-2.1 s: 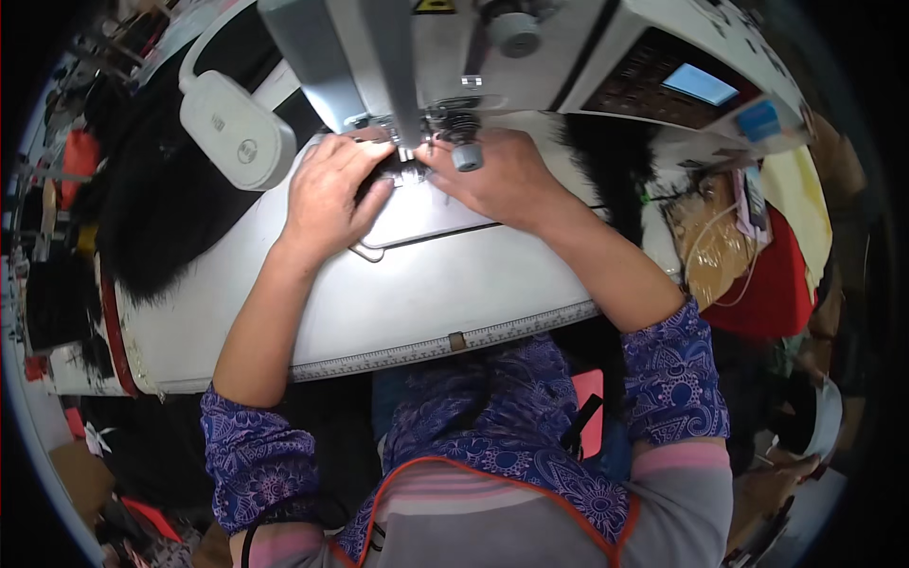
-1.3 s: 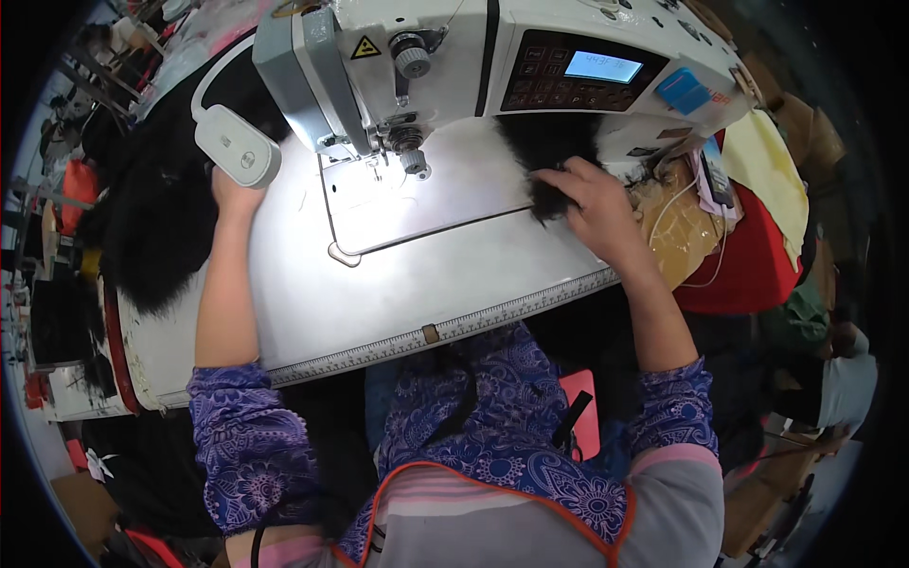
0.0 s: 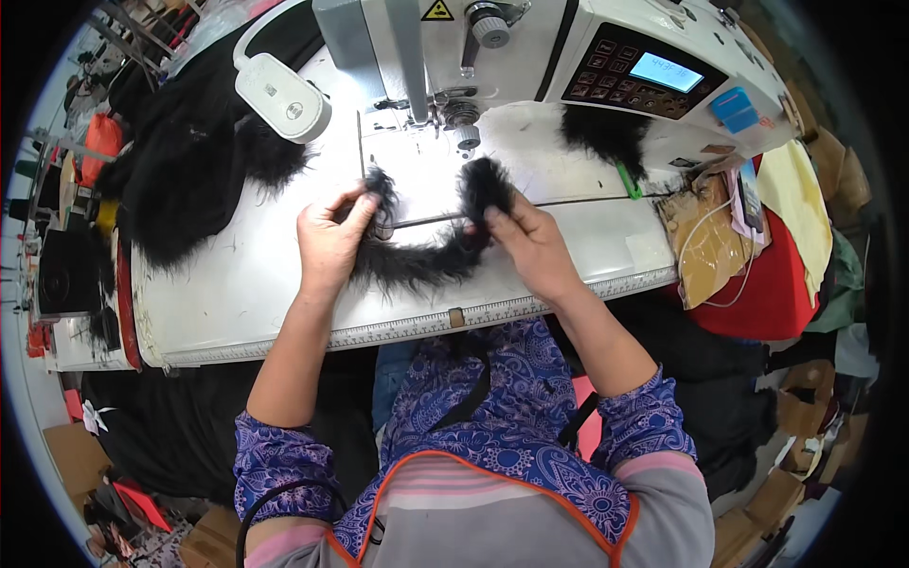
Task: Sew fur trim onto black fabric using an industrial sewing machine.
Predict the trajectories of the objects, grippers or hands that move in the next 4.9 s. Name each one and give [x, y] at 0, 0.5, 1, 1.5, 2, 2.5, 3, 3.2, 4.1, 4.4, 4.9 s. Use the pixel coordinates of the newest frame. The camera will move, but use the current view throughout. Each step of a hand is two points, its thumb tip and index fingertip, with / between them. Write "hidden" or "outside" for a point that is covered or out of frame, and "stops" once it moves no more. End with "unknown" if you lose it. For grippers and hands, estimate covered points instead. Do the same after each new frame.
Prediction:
black fur trim strip: [423, 263] [434, 245] [431, 244] [432, 214] [431, 208] [429, 206] [411, 208] [418, 207] [428, 202] [429, 202] [438, 202]
left hand: [374, 198]/[369, 184] [407, 201]/[410, 193] [410, 195]/[410, 183] [412, 164]/[409, 154] [408, 155]/[408, 147] [408, 153]/[408, 146] [392, 158]/[385, 149] [395, 158]/[391, 153] [405, 157]/[409, 150] [409, 155]/[412, 145] [415, 147]/[410, 146]
right hand: [479, 215]/[459, 209] [443, 190]/[443, 177] [437, 192]/[440, 176] [441, 161]/[449, 146] [434, 150]/[443, 138] [432, 144]/[439, 136] [420, 160]/[437, 154] [434, 147]/[437, 143] [436, 152]/[442, 135] [442, 151]/[447, 136] [446, 151]/[453, 139]

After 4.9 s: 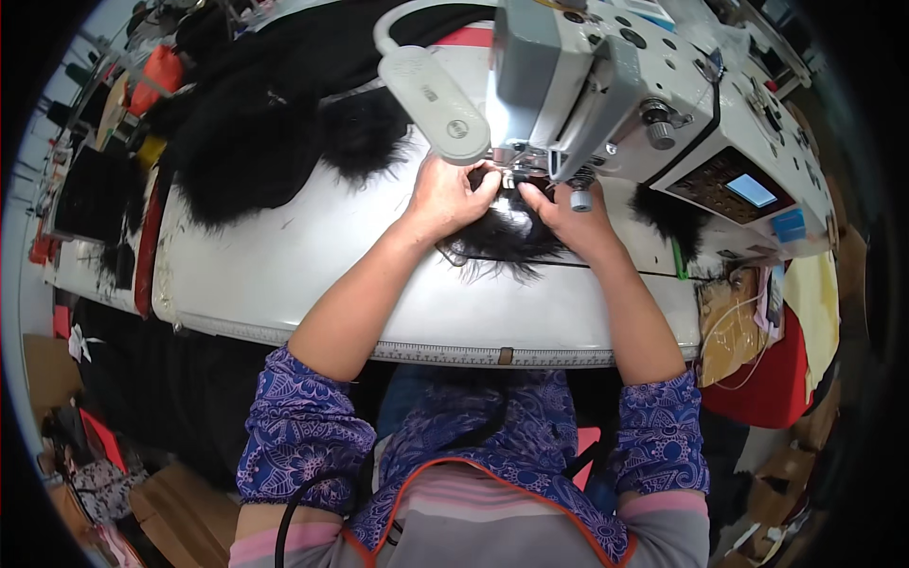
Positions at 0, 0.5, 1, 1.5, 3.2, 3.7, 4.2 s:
black garment with fur-trimmed edges: [270, 106] [254, 121] [224, 159] [200, 189] [235, 167] [246, 170] [243, 151]
black fur trim strip: [504, 236] [503, 321] [501, 284] [509, 261] [434, 302] [484, 325] [478, 295]
left hand: [494, 177]/[489, 173] [439, 266]/[433, 233] [471, 237]/[455, 230] [481, 258]/[467, 232] [412, 225]/[425, 211] [455, 343]/[468, 307] [317, 179]/[316, 155]
right hand: [525, 189]/[531, 179] [547, 298]/[539, 276] [528, 253]/[529, 230] [554, 230]/[549, 207] [500, 301]/[481, 278] [521, 348]/[513, 328] [524, 347]/[517, 340]

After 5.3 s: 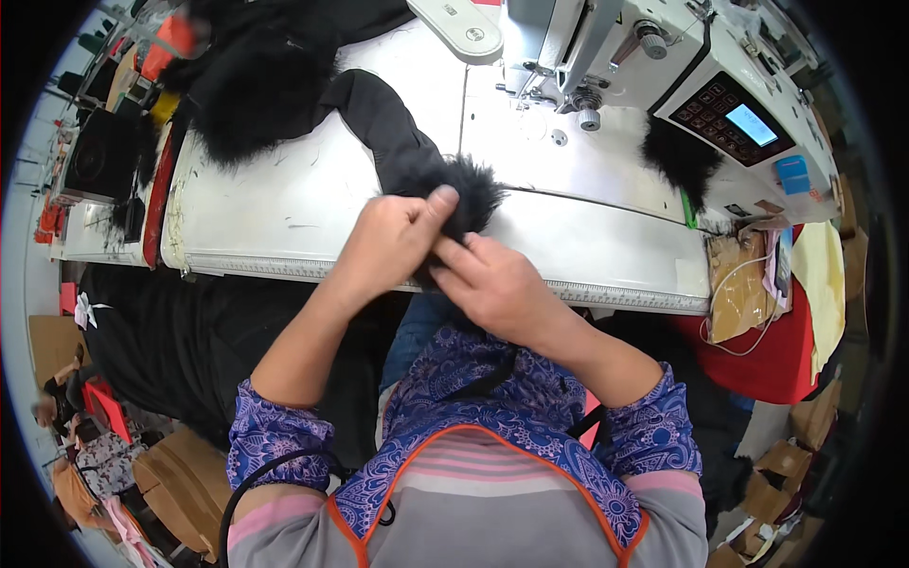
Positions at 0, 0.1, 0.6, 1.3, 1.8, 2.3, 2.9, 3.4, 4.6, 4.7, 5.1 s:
black garment with fur-trimmed edges: [277, 71] [279, 70] [278, 71] [286, 62] [273, 68] [278, 66] [280, 66] [320, 14] [298, 47] stops
black fur trim strip: [462, 202] [455, 200] [430, 210] [454, 176] [430, 194] [445, 206] [468, 216] [451, 174] [513, 147] [517, 156] [514, 149]
left hand: [460, 207]/[431, 232] [453, 208]/[428, 225] [384, 203]/[404, 190] [412, 165]/[421, 149] [427, 144]/[437, 141] [441, 164]/[451, 167] [453, 206]/[458, 177] outside [502, 137]/[508, 121] [503, 159]/[515, 139] [492, 158]/[502, 140]
right hand: [457, 286]/[440, 265] [445, 291]/[426, 269] [464, 271]/[445, 251] [464, 241]/[457, 233] [486, 232]/[476, 215] [484, 201]/[483, 187] [495, 205]/[490, 178] [477, 217]/[473, 204] [539, 159]/[527, 143] [533, 169]/[524, 148] [535, 176]/[532, 156]

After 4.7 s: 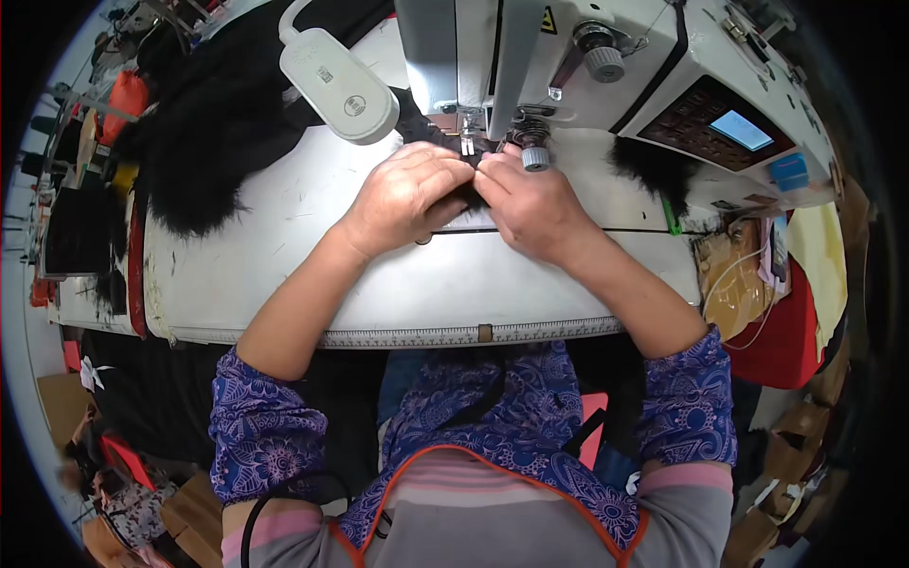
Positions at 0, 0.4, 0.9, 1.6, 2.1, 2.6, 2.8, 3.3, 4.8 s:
black fur trim strip: [472, 187] [469, 179] [465, 187] [469, 177] [471, 182] [467, 171] [466, 170] [466, 169] [450, 185]
left hand: [457, 193]/[465, 171] [446, 193]/[453, 173] [446, 220]/[450, 204] [449, 195]/[451, 174] [449, 203]/[459, 186] [443, 181]/[451, 165] [442, 181]/[451, 166] [439, 175]/[450, 158] [400, 133]/[410, 107]
right hand: [493, 197]/[479, 177] [496, 204]/[489, 183] [496, 205]/[489, 185] [487, 205]/[486, 177] [499, 200]/[490, 186] [498, 184]/[483, 164] [500, 185]/[481, 161] [501, 183]/[486, 160] [509, 201]/[487, 195]

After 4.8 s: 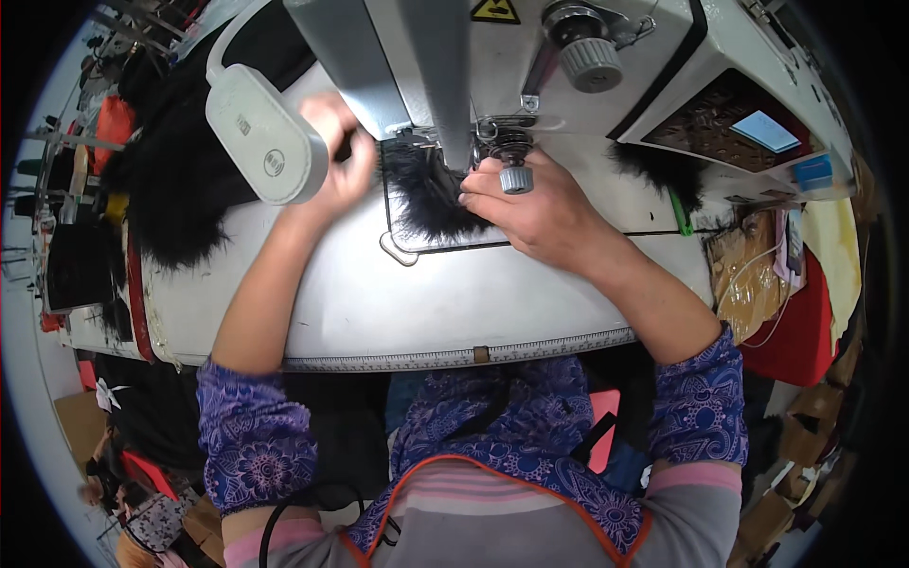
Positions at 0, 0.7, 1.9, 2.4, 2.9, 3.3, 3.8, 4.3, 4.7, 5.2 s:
black fur trim strip: [433, 196] [440, 199] [461, 189] [454, 199] [453, 191] [451, 186] [443, 177] [442, 203] [415, 203] [424, 196]
left hand: [373, 144]/[380, 115] [409, 202]/[422, 187] [432, 211]/[442, 196] [425, 215]/[438, 199] [422, 201]/[430, 175] [422, 201]/[431, 170] [406, 177]/[417, 155] [406, 211]/[425, 193] [306, 93]/[308, 73] [368, 164]/[383, 151]
right hand: [499, 208]/[473, 203] [484, 215]/[474, 199] [471, 213]/[489, 161] [490, 209]/[476, 190] [489, 194]/[475, 170] [488, 190]/[473, 162] [488, 190]/[480, 162] [485, 213]/[474, 200] [474, 226]/[458, 215] [485, 217]/[465, 206]

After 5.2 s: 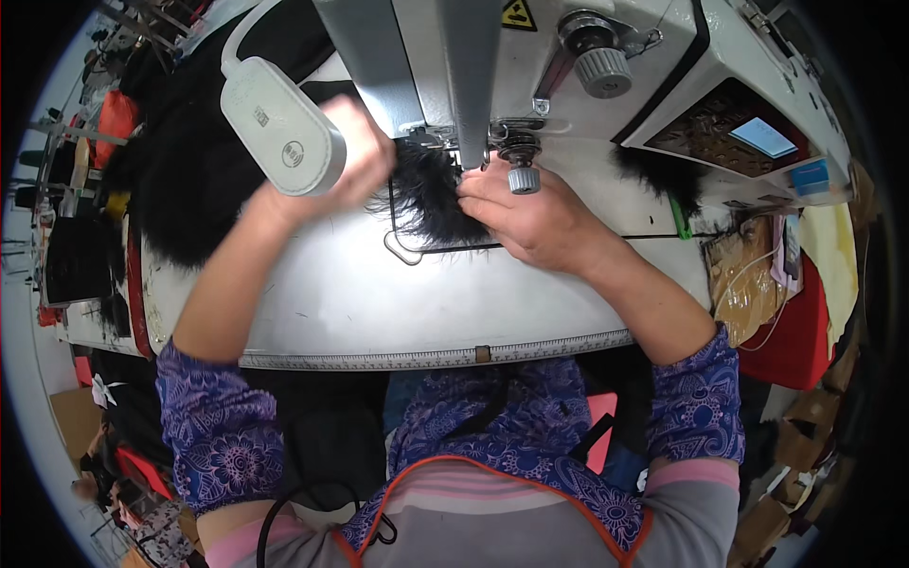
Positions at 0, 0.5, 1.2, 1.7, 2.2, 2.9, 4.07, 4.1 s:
black fur trim strip: [430, 196] [458, 218] [461, 194] [465, 208] [460, 195] [459, 188] [455, 203] [454, 203]
left hand: [376, 163]/[391, 150] [418, 218]/[429, 208] [427, 191]/[440, 174] [441, 220]/[448, 201] [436, 215]/[437, 190] [439, 212]/[443, 176] [424, 210]/[437, 198] [422, 207]/[435, 195]
right hand: [490, 219]/[471, 207] [493, 203]/[474, 192] [496, 180]/[495, 153] [500, 217]/[481, 200] [495, 208]/[490, 182] [497, 192]/[490, 163] [497, 210]/[487, 189] [498, 209]/[487, 187]

